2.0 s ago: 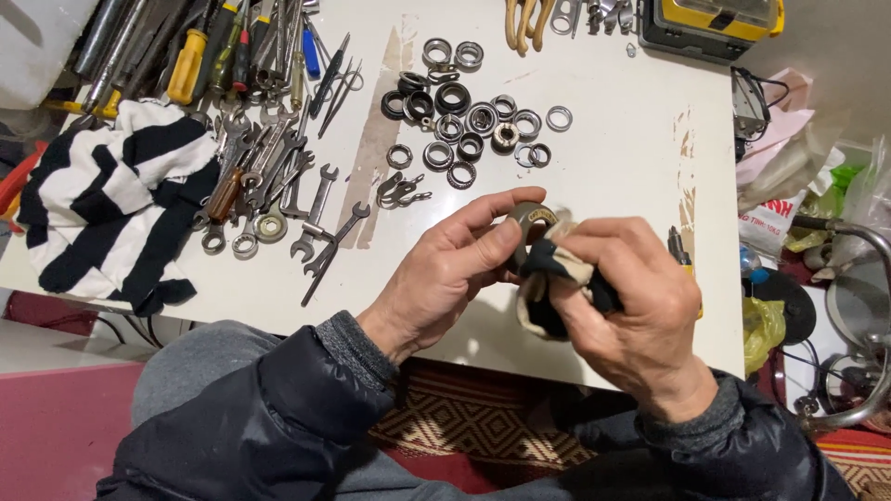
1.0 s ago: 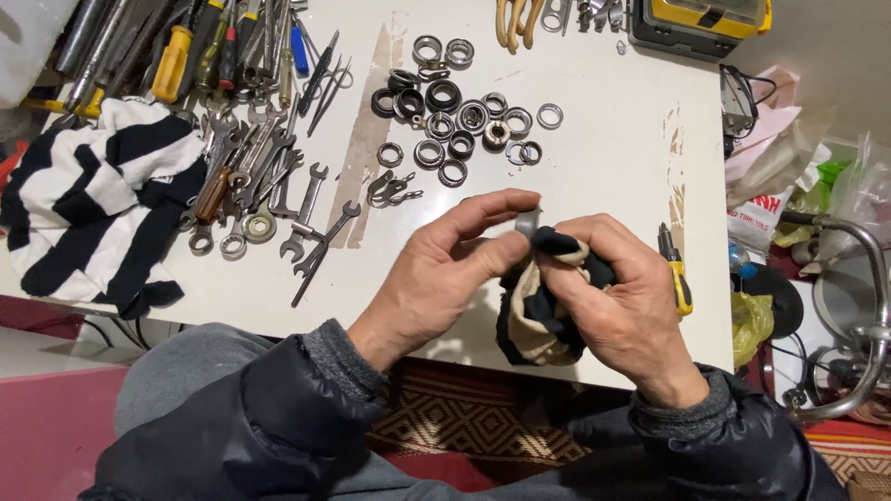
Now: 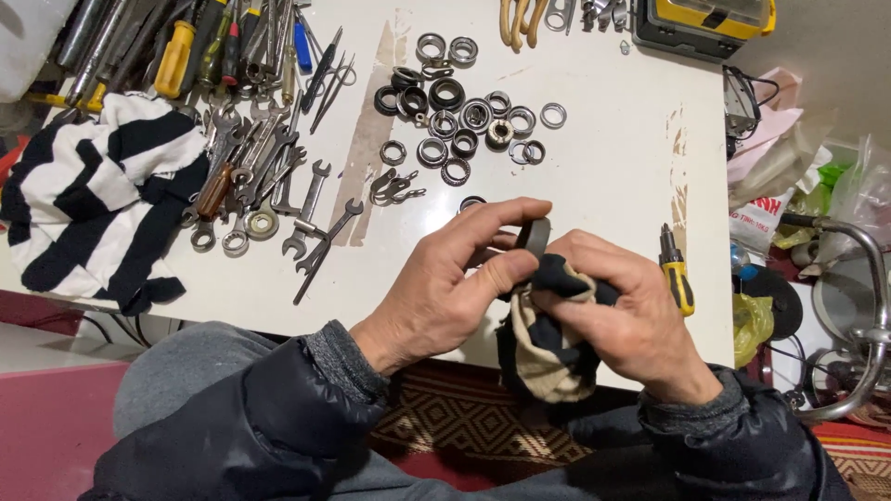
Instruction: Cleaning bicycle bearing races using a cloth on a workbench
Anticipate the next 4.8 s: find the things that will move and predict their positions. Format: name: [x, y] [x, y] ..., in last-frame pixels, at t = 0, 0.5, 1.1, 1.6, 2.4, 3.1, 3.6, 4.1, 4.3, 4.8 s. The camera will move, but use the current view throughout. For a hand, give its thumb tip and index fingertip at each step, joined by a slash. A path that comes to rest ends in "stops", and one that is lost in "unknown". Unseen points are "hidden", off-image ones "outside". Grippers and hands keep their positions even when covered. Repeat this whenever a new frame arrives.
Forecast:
brownish steel bearing cup: [533, 244] [521, 237] [539, 239] [537, 260] [498, 254] [482, 267] [502, 251] [511, 245] [519, 255] [511, 257]
black and beige striped cloth: [553, 327] [565, 284] [565, 322] [574, 337] [540, 293] [554, 277] [519, 290] [518, 312] [525, 333] [527, 306]
left hand: [526, 259]/[545, 208] [512, 221]/[537, 196] [532, 265]/[551, 190] [534, 294]/[561, 223] [516, 285]/[498, 215] [484, 301]/[477, 231] [528, 291]/[501, 216] [536, 276]/[523, 212] [534, 288]/[539, 218] [521, 225]/[518, 225]
right hand: [541, 297]/[528, 289] [567, 256]/[572, 226] [563, 267]/[572, 263] [557, 283]/[550, 278] [532, 305]/[537, 261] [568, 250]/[562, 241] [517, 290]/[503, 256] [525, 290]/[507, 280] [532, 295]/[512, 279] [542, 269]/[536, 236]

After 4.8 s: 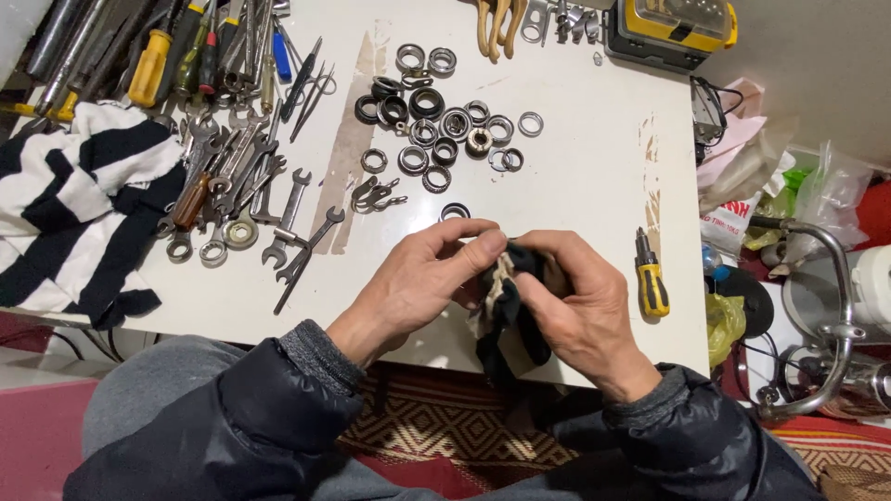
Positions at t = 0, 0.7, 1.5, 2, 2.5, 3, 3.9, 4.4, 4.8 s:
brownish steel bearing cup: [493, 264] [489, 262] [509, 257] [513, 254] [503, 255] [484, 263] [499, 230] [493, 266] [518, 256]
black and beige striped cloth: [510, 313] [519, 299] [512, 321] [519, 321] [513, 327] [518, 294] [521, 307] [525, 300] [526, 319]
left hand: [502, 233]/[499, 233] [497, 223]/[507, 240] [516, 285]/[522, 231] [520, 292]/[527, 219] [508, 272]/[513, 227] [490, 213]/[510, 267] [495, 242]/[507, 201] [495, 236]/[508, 227] [521, 292]/[536, 221]
right hand: [524, 276]/[517, 244] [535, 263]/[518, 232] [525, 286]/[507, 264] [543, 274]/[528, 247] [527, 289]/[514, 266] [521, 277]/[508, 243] [545, 266]/[530, 246] [509, 297]/[506, 244] [549, 284]/[533, 280]

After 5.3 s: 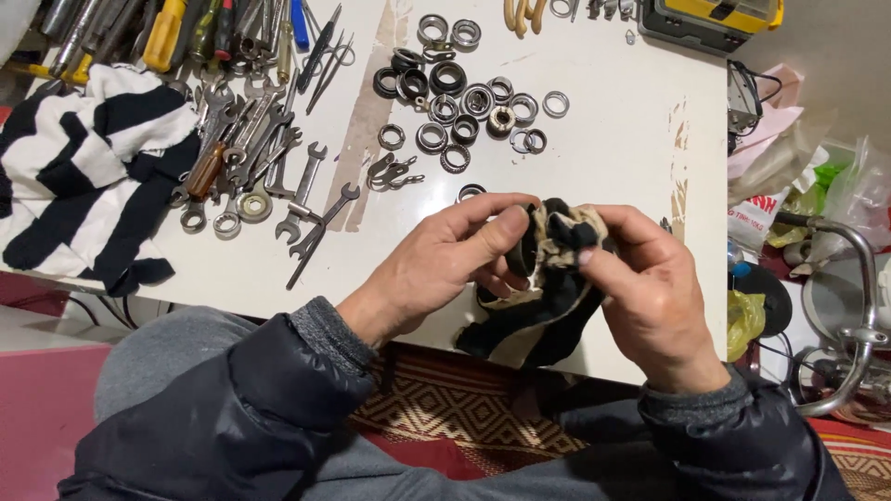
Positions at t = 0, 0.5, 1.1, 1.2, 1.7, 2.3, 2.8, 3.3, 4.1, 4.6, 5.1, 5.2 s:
brownish steel bearing cup: [523, 242] [537, 232] [534, 234] [528, 248] [507, 246] [510, 258] [542, 254] [487, 214] [476, 198] [462, 196] [478, 193] [491, 202]
black and beige striped cloth: [543, 289] [544, 299] [534, 306] [531, 304] [548, 285] [530, 295] [538, 321] [552, 285] [500, 295] [524, 284] [570, 256] [568, 261]
left hand: [520, 216]/[546, 208] [539, 248]/[552, 199] [536, 238]/[553, 204] [531, 236]/[550, 217] [500, 181]/[520, 269] [526, 201]/[523, 270] [554, 294]/[562, 218] [503, 190]/[500, 174] [479, 162]/[486, 145] [462, 156]/[472, 144] [456, 154]/[484, 162] [470, 156]/[504, 183]
right hand: [582, 251]/[574, 216] [571, 251]/[567, 217] [549, 260]/[548, 226] [546, 267]/[539, 231] [565, 261]/[566, 230] [544, 263]/[526, 230] [549, 268]/[527, 256] [585, 231]/[586, 196] [464, 276]/[467, 262] [517, 249]/[505, 217] [606, 189]/[609, 169] [597, 202]/[599, 176]

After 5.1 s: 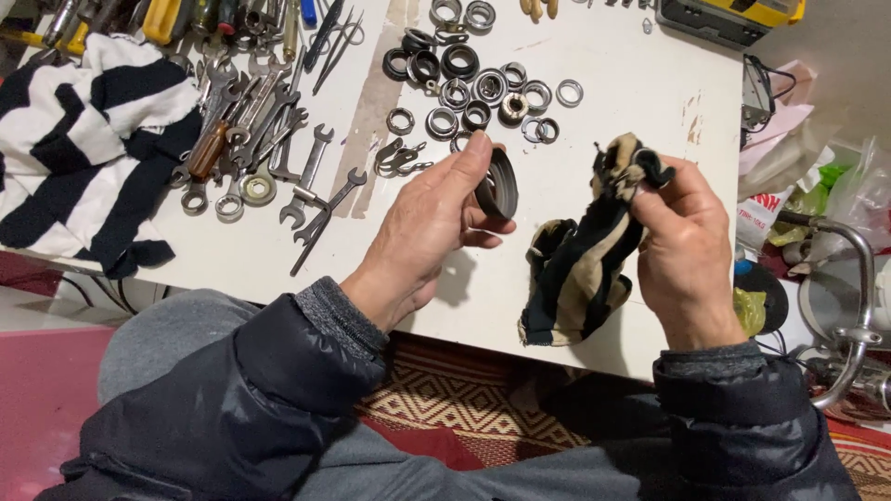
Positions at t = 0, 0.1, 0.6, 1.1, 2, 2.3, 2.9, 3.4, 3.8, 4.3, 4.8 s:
brownish steel bearing cup: [497, 182] [509, 192] [518, 226] [520, 234] [578, 221] [565, 225] [564, 216] [561, 232] [535, 205] [529, 215] [541, 194]
black and beige striped cloth: [585, 250] [584, 256] [547, 269] [550, 270] [558, 305] [538, 310] [553, 310] [540, 317] [554, 292] [552, 278] [553, 274]
left hand: [479, 141]/[501, 150] [493, 143]/[521, 173] [528, 178]/[545, 208] [543, 170]/[524, 230] [583, 261]/[595, 183] [578, 229]/[580, 206] [574, 228]/[584, 194] [575, 253]/[576, 203] [552, 243]/[543, 148] [533, 252]/[549, 158] [565, 220]/[539, 143]
right hand: [625, 182]/[629, 162] [618, 196]/[620, 169] [566, 249]/[541, 208] [561, 266]/[552, 221] [591, 276]/[553, 235] [555, 289]/[542, 285] [595, 270]/[565, 238] [564, 268]/[537, 248] [608, 241]/[583, 206] [578, 223]/[576, 190] [588, 220]/[584, 184]

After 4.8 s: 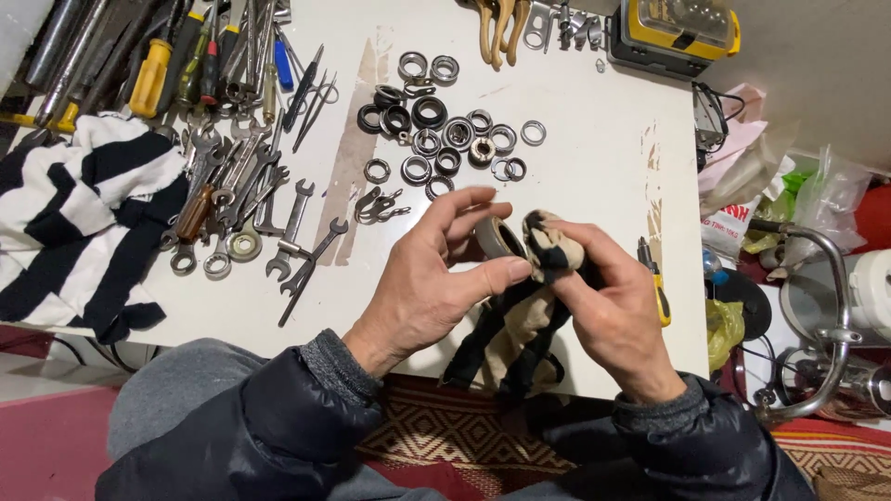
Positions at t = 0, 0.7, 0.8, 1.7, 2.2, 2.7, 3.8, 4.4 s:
brownish steel bearing cup: [500, 244] [542, 234] [531, 231] [519, 222] [518, 223] [532, 247] [538, 194] [565, 154]
left hand: [521, 268]/[496, 195] [533, 286]/[534, 218] [524, 267]/[529, 226] [480, 214]/[512, 217] [488, 220]/[516, 208] [503, 235]/[533, 235] [470, 194]/[464, 203] [433, 167]/[454, 197]
right hand: [548, 261]/[543, 228] [543, 278]/[562, 303] [547, 284]/[522, 270] [561, 254]/[547, 224] [570, 264]/[554, 232] [555, 250]/[546, 223] [524, 222]/[549, 178] [601, 149]/[579, 155]

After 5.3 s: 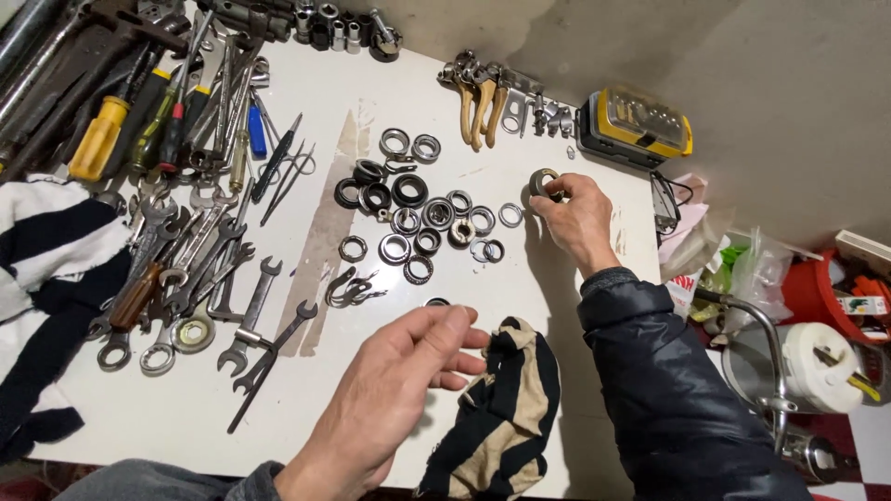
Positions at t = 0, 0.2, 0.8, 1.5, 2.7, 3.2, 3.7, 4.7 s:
brownish steel bearing cup: [544, 185] [534, 178] [518, 155] [556, 163] [547, 169] stops
black bearing cup: [409, 191] [409, 191] [409, 191] [409, 191] [410, 190] [415, 186] [404, 189] [493, 379]
left hand: [462, 305]/[485, 342] [467, 309]/[488, 349] [469, 323]/[489, 339] [477, 337]/[487, 342] [480, 370]/[486, 370] [470, 377]/[476, 373] [474, 382]/[480, 379] [511, 420]/[498, 409]
right hand: [534, 197]/[544, 193] [526, 188]/[536, 187] [510, 165]/[521, 164] [547, 171]/[556, 169] [401, 193]/[418, 170] [400, 194]/[417, 164] [395, 197]/[401, 177] [507, 375]/[481, 365]

